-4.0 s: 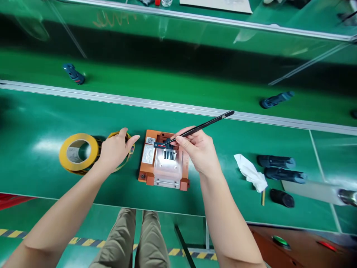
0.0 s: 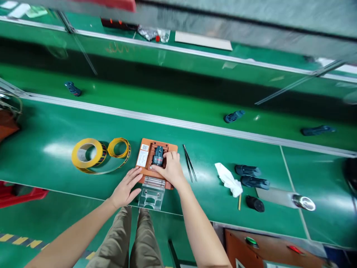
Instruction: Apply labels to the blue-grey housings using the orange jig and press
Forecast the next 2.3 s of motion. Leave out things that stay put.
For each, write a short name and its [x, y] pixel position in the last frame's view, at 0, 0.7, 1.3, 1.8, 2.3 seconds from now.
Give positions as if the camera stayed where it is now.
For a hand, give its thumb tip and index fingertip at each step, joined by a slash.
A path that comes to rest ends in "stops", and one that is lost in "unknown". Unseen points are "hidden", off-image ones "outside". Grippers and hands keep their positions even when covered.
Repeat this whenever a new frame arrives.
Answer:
blue-grey housing: [158, 156] outside hidden hidden hidden
small dark label with red print: [158, 160] outside hidden hidden hidden
left hand: [138, 188]/[142, 176] [119, 251]/[137, 217] unknown
right hand: [153, 166]/[162, 158] outside/[147, 247] unknown

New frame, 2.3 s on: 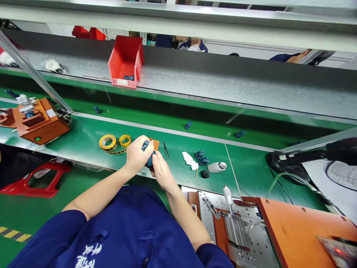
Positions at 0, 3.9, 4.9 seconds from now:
blue-grey housing: [148, 154] [171, 248] outside
left hand: [152, 142]/[150, 147] [163, 256]/[173, 243] outside
right hand: [152, 154]/[147, 155] [172, 243]/[178, 240] outside

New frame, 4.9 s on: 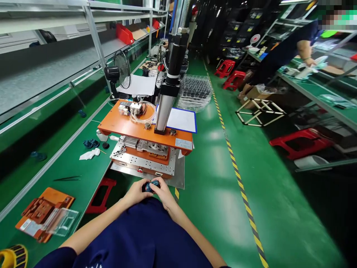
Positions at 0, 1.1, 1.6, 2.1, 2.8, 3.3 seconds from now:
blue-grey housing: [151, 186] [139, 178] [142, 177] [142, 176] [142, 176] [141, 170]
left hand: [151, 195]/[152, 184] [139, 186]/[142, 176] [141, 185]/[144, 176] [141, 184]/[144, 175] [142, 184]/[145, 175] [141, 176]/[142, 169]
right hand: [150, 184]/[152, 182] [140, 175]/[142, 175] [142, 175]/[145, 174] [142, 174]/[145, 173] [143, 174]/[145, 173] [151, 167]/[152, 165]

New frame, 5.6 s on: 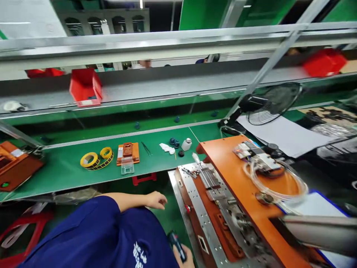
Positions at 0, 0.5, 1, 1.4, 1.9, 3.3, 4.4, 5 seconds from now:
black tweezers: [146, 148] [146, 148] [146, 148] [146, 148] [146, 148] [146, 148] [148, 142] [119, 139]
blue-grey housing: [177, 246] [143, 176] [108, 128] [104, 129] stops
blue-grey housing: [137, 126] [137, 126] [137, 126] [137, 126] [135, 126] [130, 149] stops
clear hinged jig cover: [127, 167] [127, 167] [127, 167] [127, 167] [127, 167] [130, 171] [135, 160] [135, 160]
left hand: [166, 210]/[168, 204] [142, 184]/[146, 176] [111, 129]/[110, 130] [114, 128]/[106, 128] [136, 123]/[135, 123] [122, 162]/[122, 163] [112, 146]/[112, 146] [110, 150]/[109, 153]
right hand: [176, 236]/[178, 238] [148, 183]/[151, 176] [132, 168]/[135, 170] [131, 164]/[135, 169] [133, 166]/[136, 170] [129, 151]/[128, 143] [145, 145]/[148, 145] [114, 142]/[116, 142]

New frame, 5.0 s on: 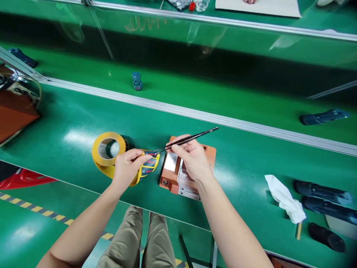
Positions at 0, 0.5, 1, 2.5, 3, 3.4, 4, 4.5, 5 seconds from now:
black tweezers: [187, 139] [227, 146] [246, 155] [243, 156] [258, 157] [241, 166] [239, 171] stops
clear hinged jig cover: [187, 181] [187, 181] [187, 181] [187, 181] [187, 181] [197, 199] [181, 210] stops
small dark label with red print: [151, 154] [180, 155] [200, 167] [198, 167] [193, 166] stops
left hand: [150, 155]/[147, 158] [163, 145]/[153, 136] [185, 188]/[189, 176] [189, 194]/[198, 181] [190, 194]/[201, 175] [196, 201]/[206, 196] [185, 193]/[188, 175] [182, 192]/[189, 178] [180, 190]/[186, 178]
right hand: [172, 145]/[174, 142] [203, 151]/[206, 149] [224, 161]/[223, 158] [220, 161]/[220, 159] [238, 158]/[237, 156] [237, 172]/[238, 165] [204, 183]/[192, 173] [201, 177]/[190, 169] [192, 174]/[202, 164]

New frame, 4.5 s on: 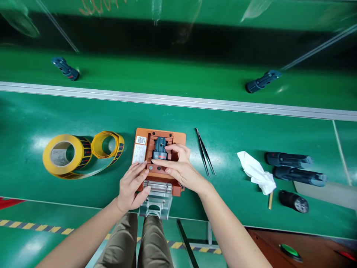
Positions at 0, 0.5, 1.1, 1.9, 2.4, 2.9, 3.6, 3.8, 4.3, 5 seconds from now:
right hand: [163, 167]/[153, 160] [151, 166]/[163, 153] unknown

